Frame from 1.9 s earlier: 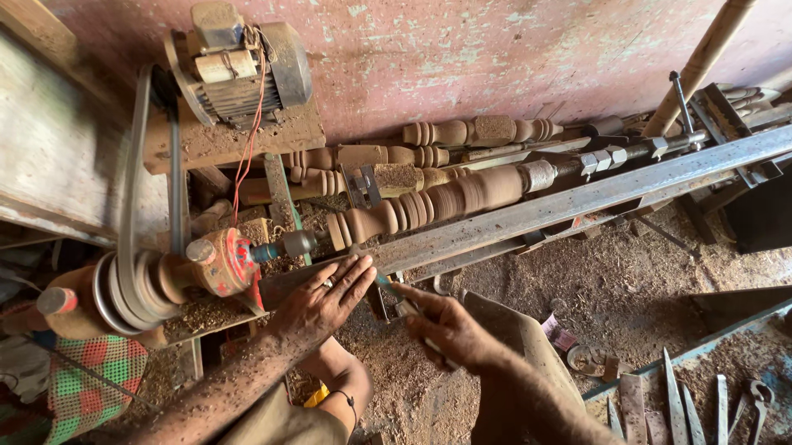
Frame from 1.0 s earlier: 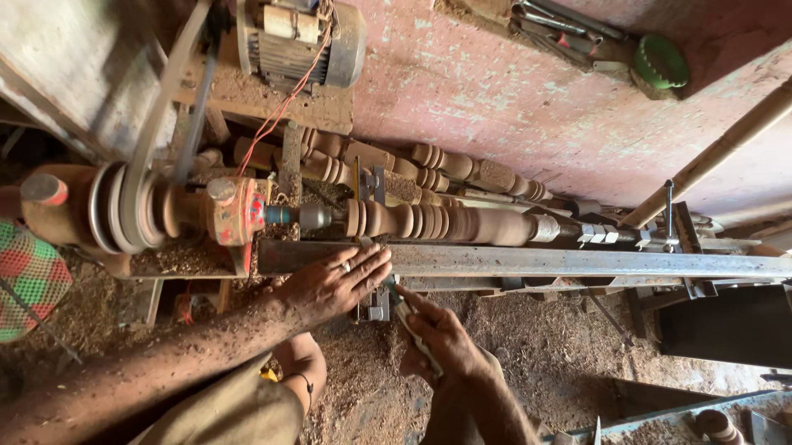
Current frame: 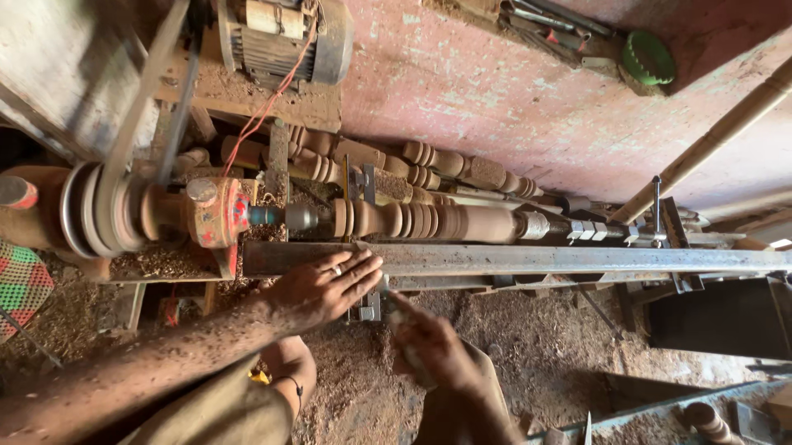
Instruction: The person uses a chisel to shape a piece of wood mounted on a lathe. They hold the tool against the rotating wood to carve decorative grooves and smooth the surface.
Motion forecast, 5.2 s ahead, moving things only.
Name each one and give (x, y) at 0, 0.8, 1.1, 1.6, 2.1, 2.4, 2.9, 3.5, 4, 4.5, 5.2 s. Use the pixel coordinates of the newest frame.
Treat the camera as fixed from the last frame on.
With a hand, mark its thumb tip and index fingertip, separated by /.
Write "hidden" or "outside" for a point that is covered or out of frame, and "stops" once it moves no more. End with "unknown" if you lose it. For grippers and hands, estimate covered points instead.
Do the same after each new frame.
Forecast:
chisel with teal band: (391, 307) (406, 300) (399, 305) (376, 311) (402, 325) (435, 309) (434, 294) (415, 313) (446, 292) (446, 293) (437, 294)
left hand: (355, 282)/(377, 269) (362, 284)/(380, 260) (358, 287)/(375, 261) (351, 283)/(365, 260) (369, 289)/(397, 281) (386, 278)/(418, 267) (381, 278)/(413, 265) (379, 276)/(406, 270) (389, 278)/(422, 266) (382, 275)/(418, 265) (382, 272)/(410, 263)
right hand: (403, 311)/(384, 286) (417, 310)/(400, 282) (409, 316)/(395, 287) (382, 324)/(376, 290) (414, 345)/(410, 313) (445, 322)/(432, 292) (450, 312)/(435, 283) (425, 331)/(419, 297) (461, 310)/(446, 281) (460, 306)/(443, 279) (453, 308)/(437, 281)

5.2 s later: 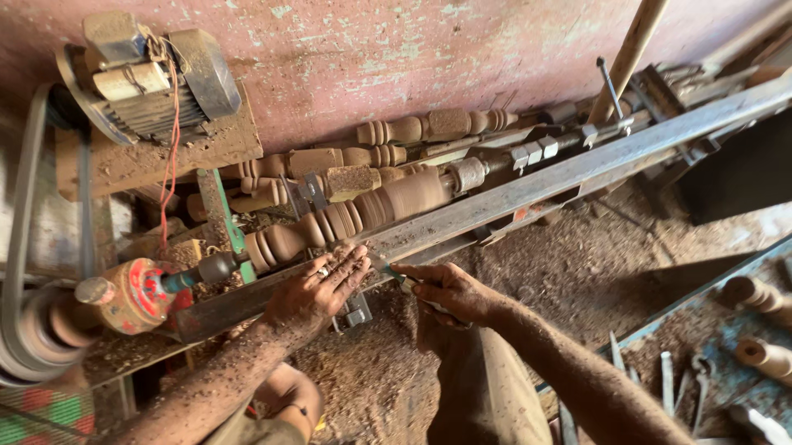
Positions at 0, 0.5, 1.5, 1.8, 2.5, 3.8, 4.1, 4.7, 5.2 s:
chisel with teal band: (400, 278) (405, 272) (411, 270) (411, 273) (417, 294) (379, 304) (399, 290) (415, 267) (355, 315)
left hand: (341, 277)/(362, 258) (335, 274)/(371, 253) (345, 274)/(376, 252) (348, 274)/(372, 252) (368, 294)/(393, 262) (335, 280)/(372, 252) (338, 278)/(377, 248) (348, 274)/(381, 245) (349, 298)/(369, 268)
right hand: (416, 288)/(394, 266) (424, 284)/(403, 260) (430, 281)/(410, 258) (425, 281)/(404, 258) (429, 309)/(417, 278) (380, 323)/(380, 286) (408, 308)/(395, 278) (437, 281)/(412, 260) (357, 341)/(360, 308)

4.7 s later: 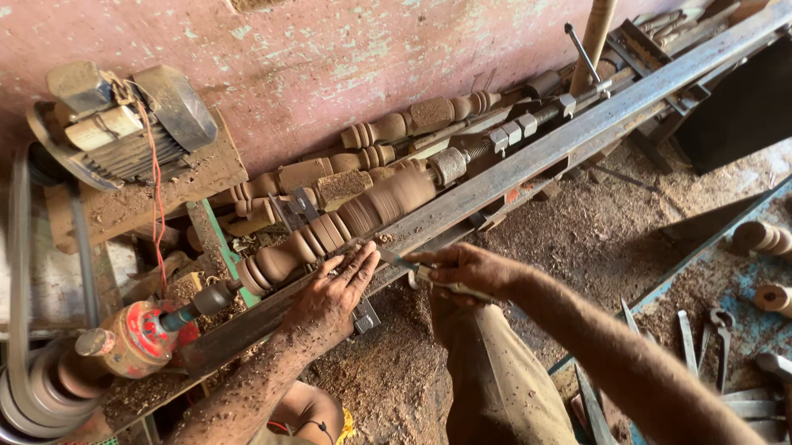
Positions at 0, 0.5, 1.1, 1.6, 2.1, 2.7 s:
chisel with teal band: (411, 267) (359, 324) (359, 319) (382, 306) (412, 273) (436, 261)
left hand: (345, 284)/(372, 250) (350, 307)/(365, 275) (344, 317)/(363, 267) (359, 317)/(369, 261) (370, 294)/(393, 249) (386, 266)/(412, 249)
right hand: (434, 277)/(407, 260) (363, 350)/(364, 316) (352, 339)/(364, 296) (383, 328)/(379, 290) (432, 290)/(406, 271) (449, 267)/(431, 247)

